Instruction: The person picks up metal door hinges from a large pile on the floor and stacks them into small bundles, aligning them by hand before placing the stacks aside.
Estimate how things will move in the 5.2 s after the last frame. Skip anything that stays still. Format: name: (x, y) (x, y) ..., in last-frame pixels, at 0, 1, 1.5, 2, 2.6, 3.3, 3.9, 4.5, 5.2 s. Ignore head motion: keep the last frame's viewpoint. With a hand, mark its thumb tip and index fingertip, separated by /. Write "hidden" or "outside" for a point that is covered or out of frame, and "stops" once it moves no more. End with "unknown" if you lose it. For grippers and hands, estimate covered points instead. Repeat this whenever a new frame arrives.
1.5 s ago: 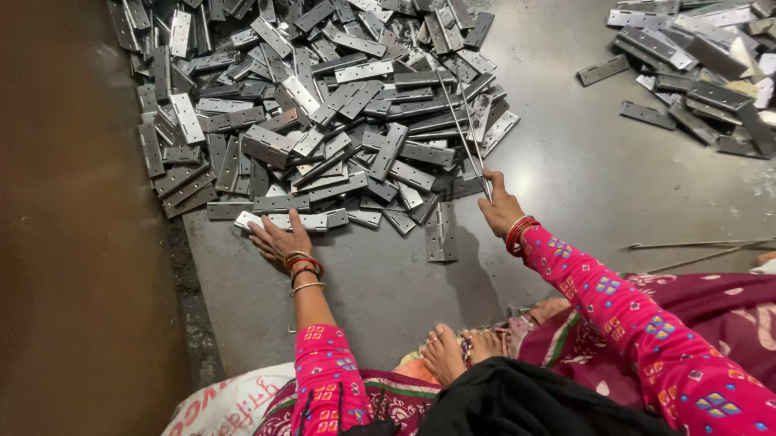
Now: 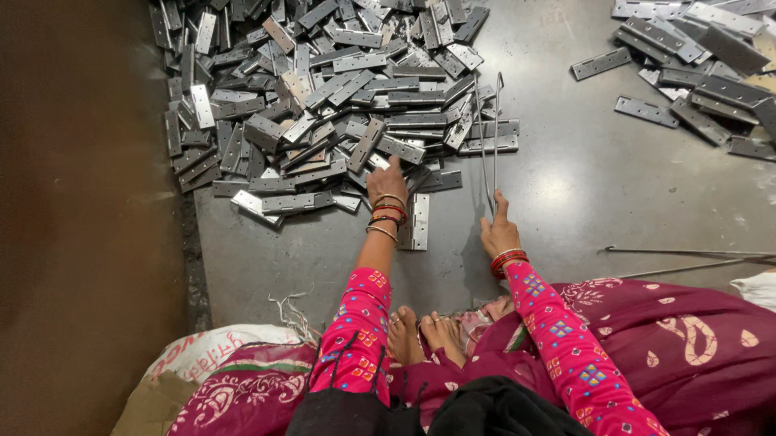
metal wire tongs: (490, 145) (486, 147) (491, 141) (500, 126) (405, 147) (235, 198) (232, 222) (236, 204) (236, 204)
single metal hinge: (410, 179) (359, 150) hidden hidden hidden hidden hidden hidden hidden
left hand: (398, 173)/(396, 159) (354, 169)/(347, 168) outside unknown
right hand: (481, 215)/(498, 182) (472, 219)/(491, 184) (468, 227)/(489, 189) (493, 199)/(504, 175) (416, 236)/(419, 211) (235, 270)/(231, 221) (301, 268)/(283, 237) (478, 279)/(484, 255) (449, 316)/(460, 301)

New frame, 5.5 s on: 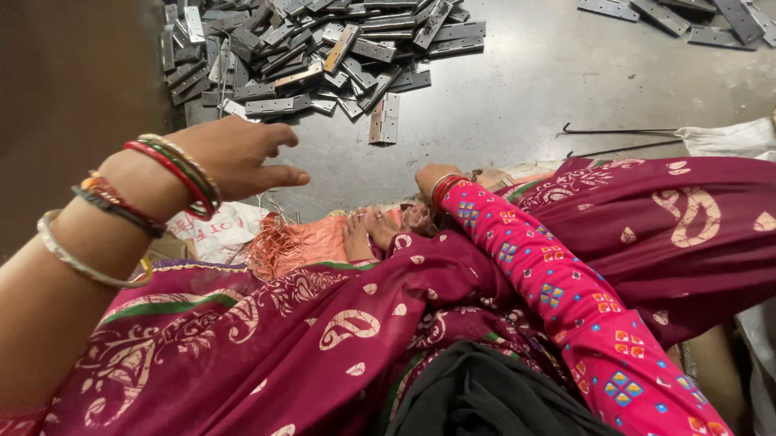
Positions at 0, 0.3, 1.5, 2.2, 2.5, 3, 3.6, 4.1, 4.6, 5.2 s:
bundle of metal hinges: hidden hidden (434, 7) (415, 49) (463, 113) (448, 120) (441, 106) (441, 122) (372, 44) (401, 97)
left hand: (305, 173)/(288, 137) (335, 172)/(328, 141) (422, 33)/(423, 27) (419, 51)/(417, 47) (432, 109)/(429, 99) (400, 122)/(378, 118) (422, 96)/(421, 101) (351, 69)/(345, 70) (348, 80)/(331, 92) (359, 102)/(349, 104)
right hand: (426, 198)/(428, 189) (433, 195)/(431, 189) (428, 119)/(431, 122) (453, 99)/(446, 108) (463, 113)/(461, 112) (449, 122)/(449, 120) (440, 109)/(445, 106) (434, 114)/(435, 116) (372, 50)/(387, 39) (398, 103)/(418, 92)

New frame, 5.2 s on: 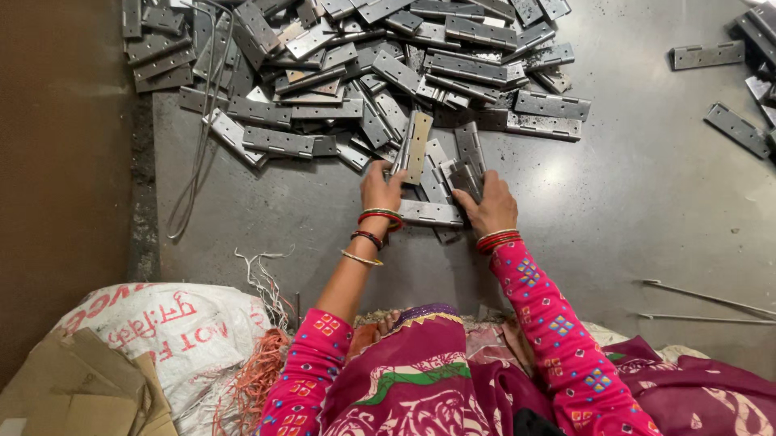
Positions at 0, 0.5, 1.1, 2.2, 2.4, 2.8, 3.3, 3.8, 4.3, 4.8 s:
bundle of metal hinges: (461, 182) (483, 203) (458, 194) (445, 186) (446, 194) (437, 193) (435, 200) (432, 208) (430, 207) (439, 194)
left hand: (403, 170)/(388, 164) (438, 149)/(414, 131) (413, 207)/(384, 199) (444, 186)/(418, 180) (447, 193)/(434, 185) (434, 201)/(426, 183) (429, 211)/(422, 193) (432, 228)/(418, 200) (435, 225)/(425, 202) (449, 240)/(423, 173)
right hand: (456, 191)/(483, 180) (480, 193)/(504, 181) (476, 186)/(489, 186) (465, 174)/(470, 183) (466, 183)/(465, 185) (456, 192)/(461, 192) (453, 199)/(456, 193) (446, 204)/(459, 197) (444, 210)/(454, 198) (468, 237)/(474, 179)

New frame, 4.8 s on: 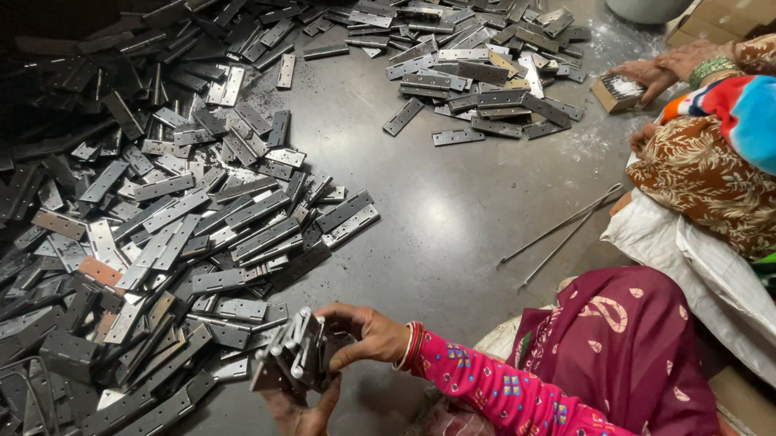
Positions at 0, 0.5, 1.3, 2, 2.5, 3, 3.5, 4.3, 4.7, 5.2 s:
bundle of metal hinges: (295, 354) (315, 345) (326, 363) (336, 363) (327, 352) (331, 329) (340, 325) (354, 322) (352, 319) (353, 297)
left hand: (335, 378)/(273, 347) (336, 354)/(308, 331) (340, 373)/(313, 342) (338, 381)/(313, 339) (325, 378)/(286, 340) (325, 353)/(306, 331) (344, 345)/(311, 311) (346, 340)/(332, 306) (338, 340)/(324, 316) (350, 332)/(331, 309)
right hand: (339, 365)/(312, 318) (333, 352)/(320, 327) (337, 384)/(317, 340) (353, 375)/(317, 326) (341, 368)/(317, 325) (336, 352)/(322, 315) (353, 352)/(332, 307) (355, 345)/(336, 307) (355, 341)/(339, 305) (354, 324)/(344, 300)

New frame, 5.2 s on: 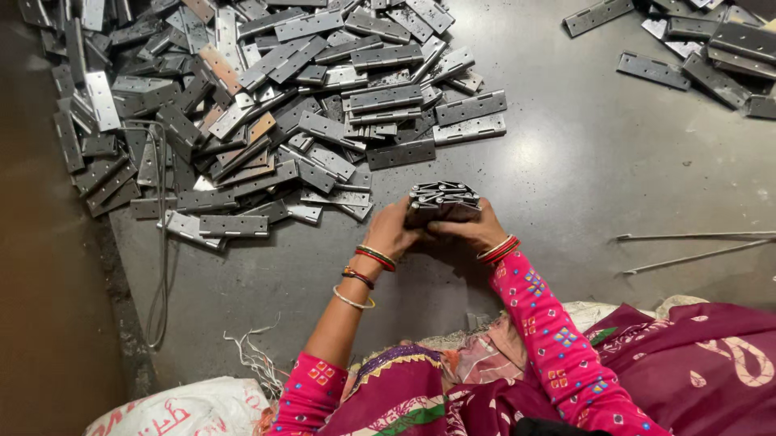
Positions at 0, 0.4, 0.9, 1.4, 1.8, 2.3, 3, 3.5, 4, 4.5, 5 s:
bundle of metal hinges: (443, 202) (458, 231) outside (775, 24) hidden hidden hidden hidden hidden hidden hidden
bundle of metal hinges: hidden hidden hidden hidden hidden hidden hidden (258, 214) (244, 211) (249, 214) (270, 239)
left hand: (424, 233)/(415, 203) (471, 242)/(438, 218) (429, 233)/(416, 213) (405, 255)/(393, 237) (335, 224)/(317, 206) (326, 189)/(304, 157) (247, 223)/(261, 235) (251, 210)/(264, 216) (267, 212)/(273, 206) (282, 221)/(272, 212) (287, 256)/(303, 243)
right hand: (435, 229)/(435, 202) (470, 209)/(450, 206) outside (477, 169)/(485, 153) (391, 151)/(398, 112) (378, 148)/(365, 96) (202, 177)/(190, 114) (172, 182)/(180, 128) (191, 207)/(221, 156) (203, 211)/(239, 174) (241, 215)/(264, 193)

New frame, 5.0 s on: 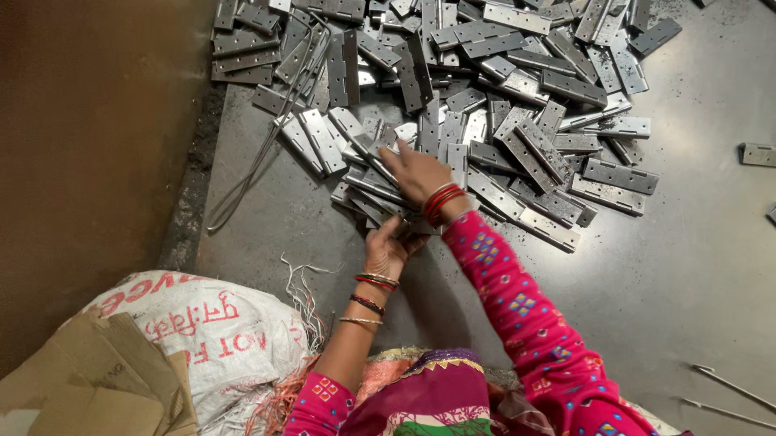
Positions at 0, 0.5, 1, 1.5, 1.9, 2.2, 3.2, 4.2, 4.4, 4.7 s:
bundle of metal hinges: (382, 194) (377, 190) (375, 206) (412, 245) (487, 259) (479, 258) (514, 276) (580, 296) (552, 278) (604, 291)
left hand: (392, 217)/(403, 212) (389, 196)/(391, 200) (389, 219)/(387, 215) (418, 275)/(411, 265) (465, 292)/(467, 227) (467, 274)/(470, 234) (490, 294)/(489, 254) (544, 293)/(586, 247) (532, 282)/(558, 246) (567, 291)/(594, 259)
right hand: (378, 158)/(397, 148) (390, 183)/(394, 157) (375, 179)/(398, 168) (438, 232)/(438, 223) (486, 296)/(503, 223) (472, 280)/(484, 239) (497, 300)/(512, 265) (550, 324)/(591, 259) (525, 300)/(552, 253) (566, 307)/(601, 265)

